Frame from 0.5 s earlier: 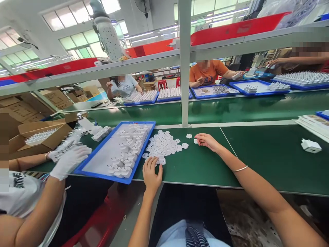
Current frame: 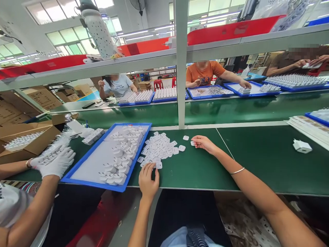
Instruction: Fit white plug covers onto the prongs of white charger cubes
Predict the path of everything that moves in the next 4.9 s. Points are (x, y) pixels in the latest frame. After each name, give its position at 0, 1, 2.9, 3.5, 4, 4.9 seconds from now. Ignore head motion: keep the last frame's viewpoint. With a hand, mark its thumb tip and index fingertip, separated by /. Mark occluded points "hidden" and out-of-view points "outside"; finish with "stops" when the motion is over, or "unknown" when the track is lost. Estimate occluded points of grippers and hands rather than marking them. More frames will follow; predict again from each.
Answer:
white charger cube: (302, 146) hidden (173, 161) (175, 164) stops
white square plug cover: (193, 143) (191, 140) (189, 143) (178, 160) (179, 160) (180, 158)
right hand: (192, 139)/(193, 141) (279, 126)/(293, 125) (187, 145)/(186, 141) (178, 161)/(174, 156) (178, 162)/(175, 157) (179, 158)/(177, 151)

